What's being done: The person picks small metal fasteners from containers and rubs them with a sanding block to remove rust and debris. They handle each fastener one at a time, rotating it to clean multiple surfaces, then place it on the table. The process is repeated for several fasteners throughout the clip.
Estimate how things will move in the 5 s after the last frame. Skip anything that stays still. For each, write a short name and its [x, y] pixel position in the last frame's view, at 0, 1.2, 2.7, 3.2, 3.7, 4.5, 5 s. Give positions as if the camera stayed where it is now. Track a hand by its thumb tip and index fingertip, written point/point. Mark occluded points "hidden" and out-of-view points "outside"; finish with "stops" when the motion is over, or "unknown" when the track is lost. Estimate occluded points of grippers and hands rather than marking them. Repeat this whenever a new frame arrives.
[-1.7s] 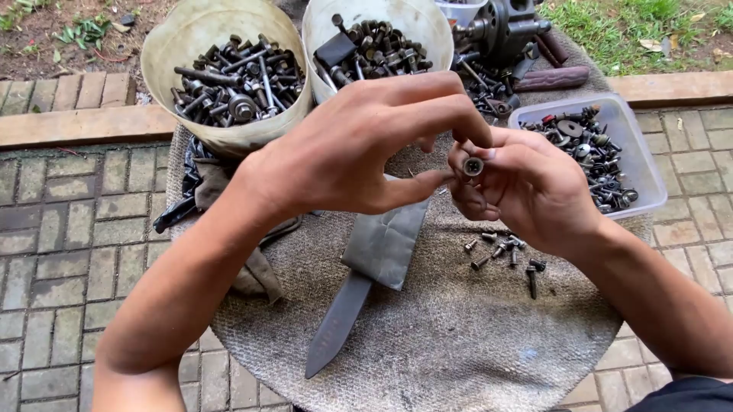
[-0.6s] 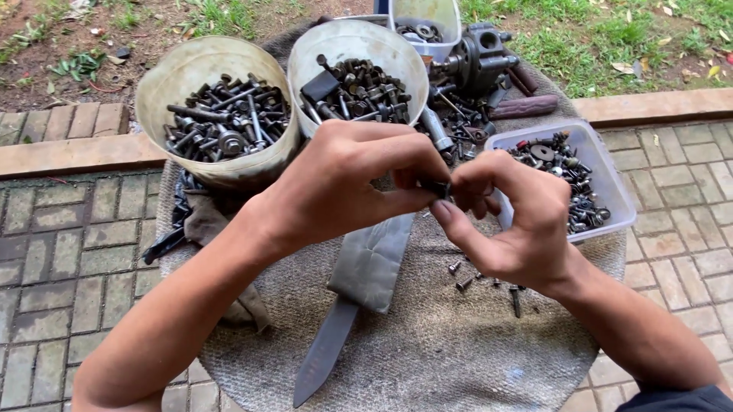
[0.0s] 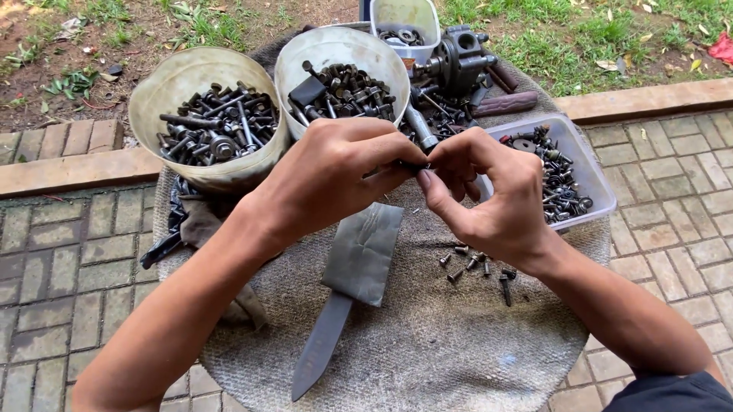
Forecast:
dark cross-head screw: [417, 167] [402, 133] [398, 201] [396, 202] [398, 202] [400, 204] [397, 211]
gray sanding block: [363, 252] [422, 177] [458, 217] [453, 226] [446, 241] [463, 215] [451, 233]
left hand: [417, 168]/[419, 160] [393, 131]/[396, 120] [399, 210]/[381, 198] [397, 209]/[380, 197] [398, 211]/[380, 201] [404, 212]/[375, 202] [400, 216]/[370, 207]
right hand: [421, 171]/[432, 165] [442, 166]/[441, 155] [447, 260]/[426, 222] [439, 264]/[419, 237] [435, 278]/[408, 259] [443, 247]/[428, 221] [423, 268]/[413, 245]

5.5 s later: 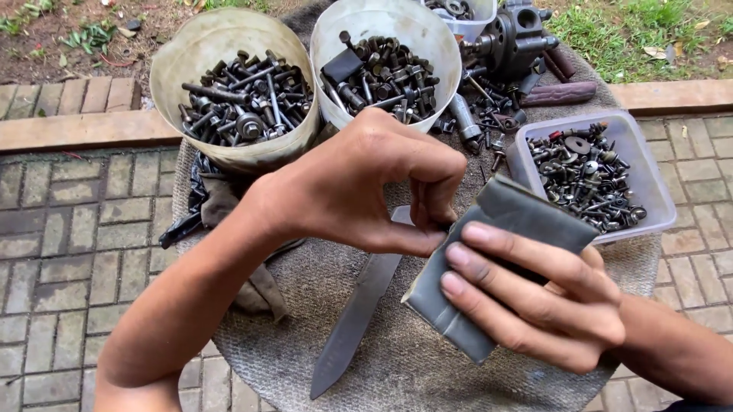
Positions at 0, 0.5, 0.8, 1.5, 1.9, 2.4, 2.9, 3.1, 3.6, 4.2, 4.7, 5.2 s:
gray sanding block: [499, 267] [506, 255] [534, 216] [558, 218] [558, 219] [564, 214] [570, 210] [573, 208] [592, 204] [587, 202] [575, 205] [588, 223]
left hand: [463, 237]/[421, 218] [465, 233]/[423, 213] [458, 221]/[429, 208] [471, 215]/[470, 204] [471, 226]/[455, 210] [468, 226]/[461, 212] [471, 225]/[465, 211] [473, 228]/[464, 212] [472, 221]/[477, 210] [475, 222]/[480, 212] [471, 222]/[474, 211] [472, 216]/[469, 203]
right hand: [488, 294]/[454, 280] [480, 287]/[458, 260] [493, 246]/[486, 212] [508, 245]/[511, 233] [485, 263]/[497, 239] [481, 278]/[502, 233] [484, 277]/[503, 227] [490, 273]/[510, 226] [504, 266]/[528, 224] [498, 267]/[518, 223] [489, 269]/[505, 227] [515, 285]/[536, 249]

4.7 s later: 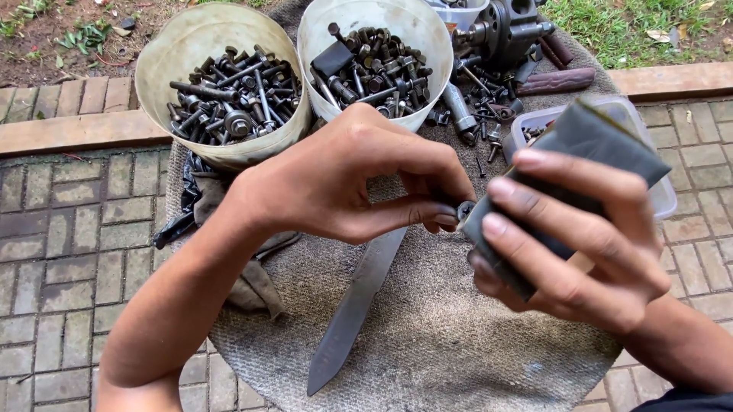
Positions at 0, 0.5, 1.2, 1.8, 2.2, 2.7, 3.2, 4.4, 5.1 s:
dark cross-head screw: [465, 211] [463, 203] [455, 198] [455, 205] [454, 206] [456, 210] stops
gray sanding block: [562, 197] [576, 215] [530, 188] [562, 173] [567, 166] [566, 162] [555, 173] stops
left hand: [456, 217]/[459, 206] [456, 210]/[454, 198] [447, 196]/[449, 188] [443, 209]/[445, 200] [444, 207]/[443, 203] [445, 214]/[447, 205] [441, 212]/[444, 206] [443, 214]/[442, 204] [443, 218]/[442, 206]
right hand: [477, 264]/[492, 221] [504, 280]/[523, 243] [509, 213]/[539, 201] [482, 242]/[493, 220] [482, 232]/[503, 219] [478, 230]/[489, 220] [473, 242]/[480, 230] [474, 233]/[483, 224] [476, 227]/[487, 221]

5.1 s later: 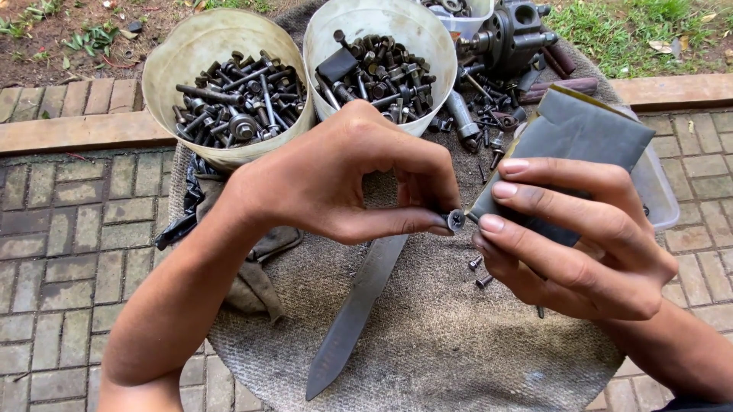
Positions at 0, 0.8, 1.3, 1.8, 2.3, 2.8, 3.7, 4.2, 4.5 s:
dark cross-head screw: [456, 219] [457, 214] [457, 210] [457, 213] [456, 216] [455, 216] [455, 215] [451, 200] [459, 209]
left hand: [446, 224]/[445, 211] [444, 214]/[455, 208] [447, 208]/[452, 206] [434, 194]/[457, 208] [441, 201]/[457, 212] [433, 196]/[455, 211] [434, 196]/[454, 214] [427, 174]/[447, 191] [455, 214]/[448, 201]
right hand: [479, 233]/[490, 227] [481, 236]/[485, 228] [483, 236]/[491, 227] [473, 248]/[480, 237] [471, 251]/[476, 240] [478, 234]/[482, 229] [480, 235]/[484, 231] [492, 249]/[526, 207] [514, 214]/[528, 197]

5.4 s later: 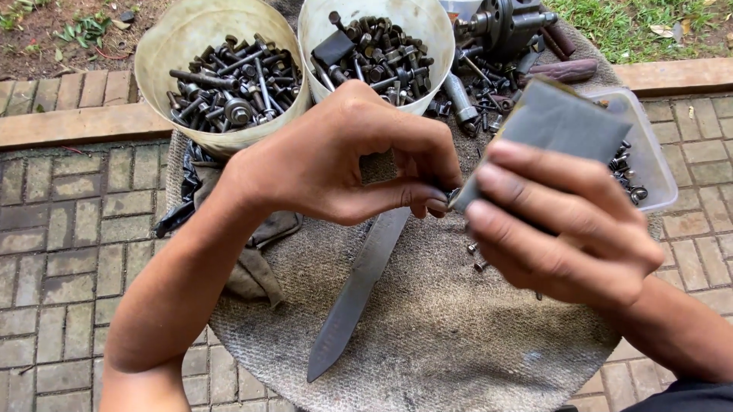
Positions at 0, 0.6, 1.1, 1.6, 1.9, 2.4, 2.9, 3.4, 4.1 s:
dark cross-head screw: [452, 196] [448, 198] [451, 199] [451, 192] [429, 161] [398, 208] [383, 220] [385, 227] [381, 240]
gray sanding block: [542, 160] [539, 165] [543, 162] [511, 150] [426, 184] [383, 247] [387, 254] [384, 245] [382, 244]
left hand: [446, 195]/[446, 191] [445, 195]/[443, 191] [449, 197]/[446, 188] [448, 192]/[446, 182] [420, 166]/[425, 156] [389, 220]/[382, 209] [382, 243]/[372, 200] [379, 234]/[362, 207] [370, 226]/[349, 233]
right hand: [471, 220]/[472, 209] [465, 223]/[463, 209] [465, 219]/[467, 207] [535, 138]/[497, 108] [456, 170]/[421, 150] [409, 247]/[408, 194] [389, 230]/[387, 215] [394, 232]/[403, 232] [377, 250]/[376, 233]

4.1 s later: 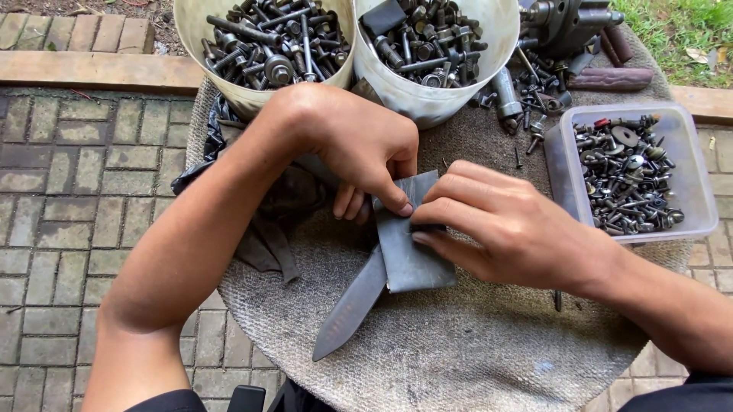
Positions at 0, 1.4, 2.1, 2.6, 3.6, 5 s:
dark cross-head screw: [419, 228] hidden [433, 201] [433, 196] hidden hidden
right hand: [413, 238]/[415, 220] [399, 264]/[410, 256] [420, 208]/[426, 195] [423, 200]/[431, 187] [412, 226]/[420, 234] [424, 207]/[435, 199]

